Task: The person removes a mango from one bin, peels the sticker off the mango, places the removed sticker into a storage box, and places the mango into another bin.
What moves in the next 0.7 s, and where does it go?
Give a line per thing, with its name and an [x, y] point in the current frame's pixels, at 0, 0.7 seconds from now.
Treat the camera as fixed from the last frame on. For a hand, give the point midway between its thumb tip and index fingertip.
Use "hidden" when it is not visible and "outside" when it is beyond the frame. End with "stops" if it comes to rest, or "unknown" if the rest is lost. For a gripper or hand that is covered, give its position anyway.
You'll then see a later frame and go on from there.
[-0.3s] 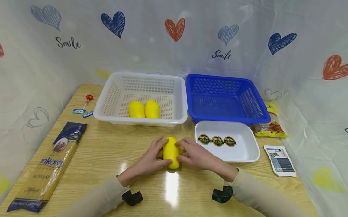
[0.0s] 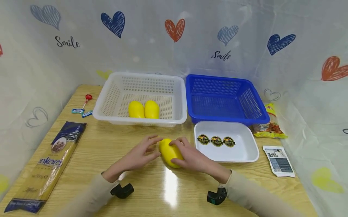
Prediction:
yellow mango: [170, 153] [168, 119]
left hand: [161, 147] [106, 104]
right hand: [170, 152] [167, 119]

